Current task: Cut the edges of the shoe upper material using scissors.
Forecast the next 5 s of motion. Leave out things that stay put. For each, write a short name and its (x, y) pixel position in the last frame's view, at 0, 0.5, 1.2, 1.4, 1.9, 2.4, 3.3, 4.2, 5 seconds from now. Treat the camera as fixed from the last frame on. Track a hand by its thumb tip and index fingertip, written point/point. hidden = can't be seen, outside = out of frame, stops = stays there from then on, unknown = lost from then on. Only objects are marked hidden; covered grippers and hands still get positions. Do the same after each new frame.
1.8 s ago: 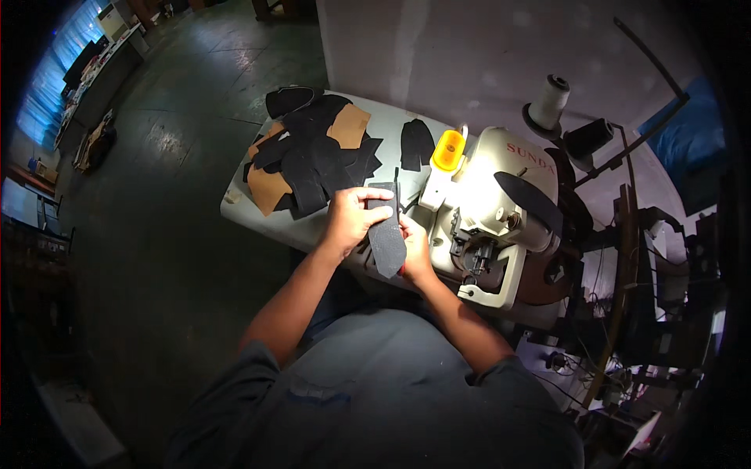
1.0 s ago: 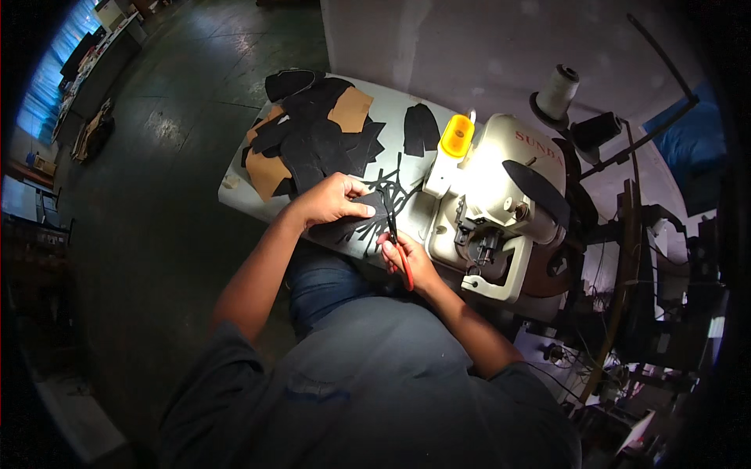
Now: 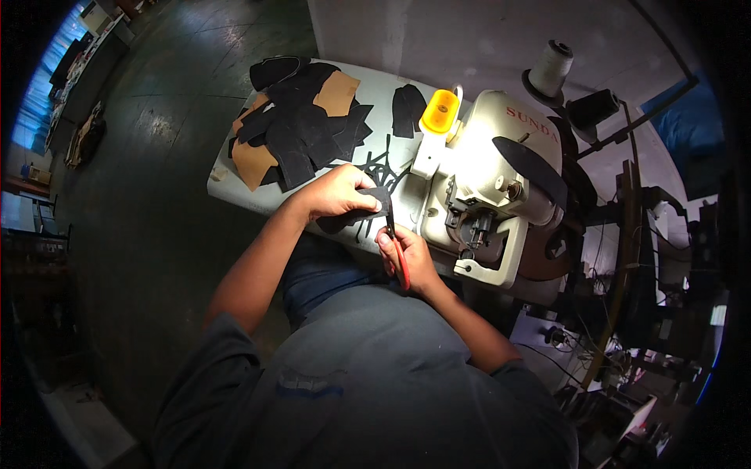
red-handled scissors: (392, 236) (393, 234) (395, 231) (392, 226) (395, 226) (398, 232) (397, 221) (385, 216) (384, 236)
black shoe upper piece: (357, 209) (357, 208) (361, 210) (347, 199) (396, 96) (407, 110) stops
black shoe upper piece: hidden hidden hidden hidden hidden (306, 135) (345, 169) (344, 218) (347, 204)
left hand: (374, 209)/(374, 206) (378, 207)/(377, 204) (383, 212)/(384, 211) (370, 186)/(371, 186) (395, 109)/(385, 96) (310, 138)/(291, 123) (349, 179)/(346, 154) (353, 223)/(346, 201) (362, 203)/(366, 190)
right hand: (378, 236)/(377, 244) (379, 235)/(380, 245) (380, 224)/(379, 235) (381, 218)/(376, 232) (384, 222)/(379, 237) (388, 229)/(382, 243) (382, 220)/(379, 225) (365, 229)/(369, 215) (368, 243)/(368, 243)

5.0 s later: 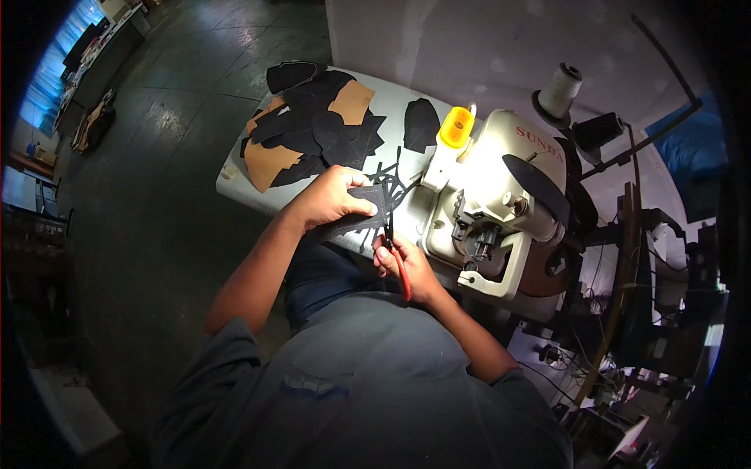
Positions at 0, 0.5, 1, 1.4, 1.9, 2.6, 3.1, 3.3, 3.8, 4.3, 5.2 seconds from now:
red-handled scissors: (391, 245) (391, 245) (392, 246) (392, 245) (397, 247) (401, 234) (406, 228) (397, 232) (386, 242) (391, 242) (394, 241)
black shoe upper piece: (357, 211) (358, 212) (358, 211) (360, 210) (368, 218) (369, 222) (340, 168) (322, 212) (341, 173) (364, 178) (370, 179)
left hand: (372, 211)/(376, 199) (374, 214)/(375, 197) (374, 214)/(376, 189) (375, 214)/(379, 188) (385, 223)/(388, 196) (387, 222)/(398, 191) (323, 183)/(327, 167) (336, 220)/(341, 216) (367, 208)/(365, 203) (379, 211)/(378, 202) (383, 211)/(377, 201)
right hand: (375, 251)/(374, 251) (375, 249)/(374, 251) (376, 247)/(377, 257) (377, 247)/(378, 258) (377, 244)/(378, 249) (384, 232)/(384, 237) (401, 219)/(387, 228) (389, 225)/(380, 233) (370, 247)/(367, 244) (373, 243)/(372, 239) (377, 239)/(375, 239)

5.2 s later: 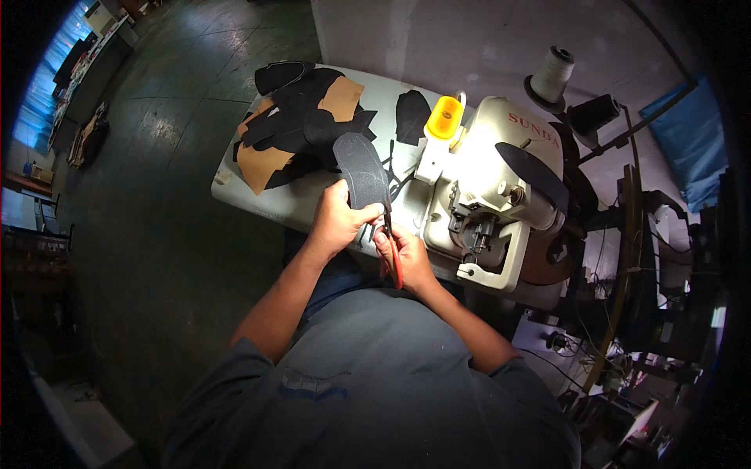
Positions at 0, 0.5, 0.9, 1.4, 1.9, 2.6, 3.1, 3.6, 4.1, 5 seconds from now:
black shoe upper piece: (363, 175) (366, 174) (369, 182) (359, 179) (369, 183) (367, 182) (365, 184) (372, 193) (373, 196) (378, 208)
left hand: (378, 206)/(371, 197) (383, 206)/(378, 196) (384, 214)/(380, 199) (372, 182)/(363, 163) (380, 192)/(364, 167) (382, 188)/(365, 160) (379, 186)/(361, 163) (385, 199)/(369, 170) (386, 203)/(374, 171) (389, 216)/(380, 183)
right hand: (374, 235)/(372, 235) (376, 235)/(370, 229) (379, 235)/(370, 234) (372, 240)/(375, 248) (375, 238)/(373, 242) (375, 237)/(373, 237) (375, 238)/(378, 224) (379, 242)/(375, 235) (385, 245)/(378, 241) (388, 244)/(381, 238)

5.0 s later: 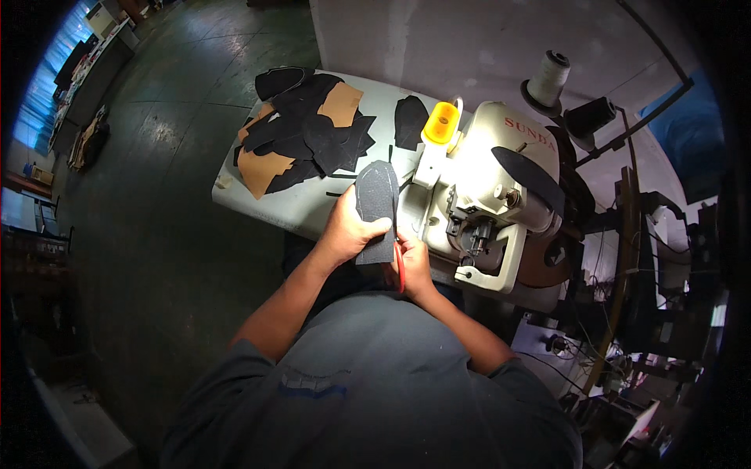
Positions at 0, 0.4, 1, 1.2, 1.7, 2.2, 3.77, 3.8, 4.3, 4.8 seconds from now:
black shoe upper piece: (377, 212) (375, 213) (378, 220) (378, 222) (378, 221) (377, 231) (377, 238) (377, 238) (369, 244) (356, 241)
left hand: (388, 220)/(379, 188) (386, 220)/(375, 188) (389, 209)/(379, 174) (388, 211)/(381, 176) (390, 211)/(384, 175) (391, 222)/(386, 184) (390, 206)/(389, 203) (390, 206)/(389, 204) (389, 215)/(389, 214) (380, 218)/(381, 215)

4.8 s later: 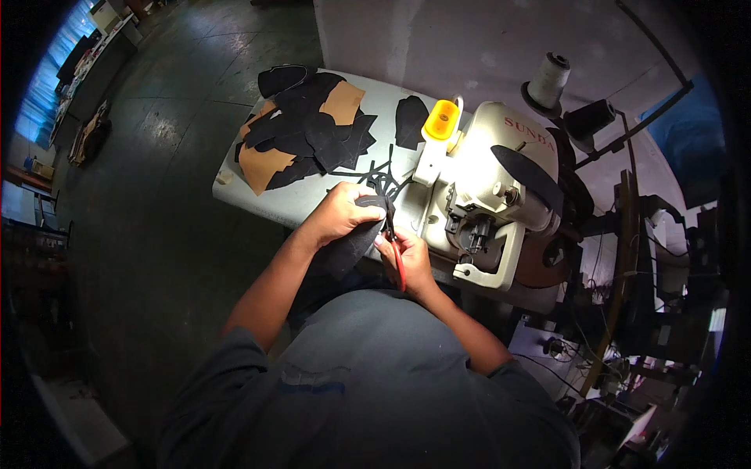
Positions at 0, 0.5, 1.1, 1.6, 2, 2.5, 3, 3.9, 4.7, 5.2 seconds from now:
black shoe upper piece: (356, 238) (339, 231) (366, 195) (347, 183) (334, 189) (343, 190) (341, 187) (347, 177) (354, 179) (358, 184)
left hand: (380, 215)/(381, 212) (368, 220)/(371, 214) (361, 192)/(351, 198) (359, 196)/(353, 190) (376, 193)/(371, 192) (381, 202)/(376, 199) (379, 209)/(373, 206) (383, 203)/(378, 197) (384, 214)/(384, 188) (384, 220)/(383, 192)
right hand: (375, 240)/(379, 245) (370, 245)/(373, 251) (383, 223)/(383, 235) (374, 226)/(375, 237) (372, 232)/(374, 242) (380, 227)/(375, 231) (377, 234)/(374, 235) stops

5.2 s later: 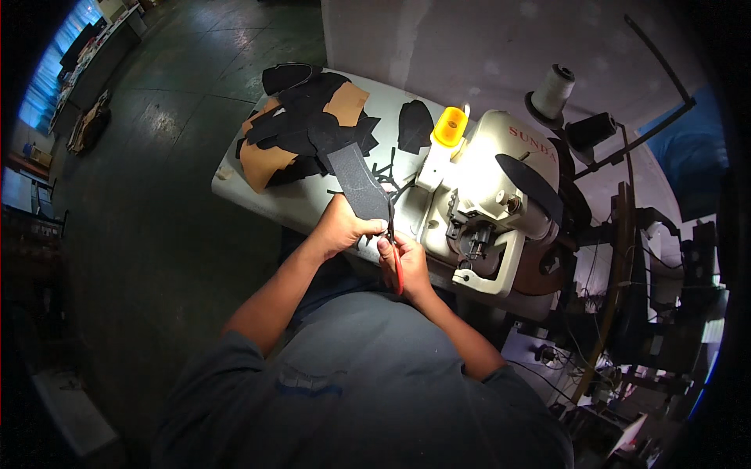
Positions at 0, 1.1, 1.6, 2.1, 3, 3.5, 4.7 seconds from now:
black shoe upper piece: (360, 185) (367, 184) (369, 189) (375, 188) (377, 195) (380, 205) (381, 209)
left hand: (384, 223)/(385, 194) (379, 206)/(372, 192) (380, 212)/(378, 190) (377, 196)/(380, 178) (380, 208)/(383, 181) (384, 219)/(388, 191) (385, 208)/(389, 195)

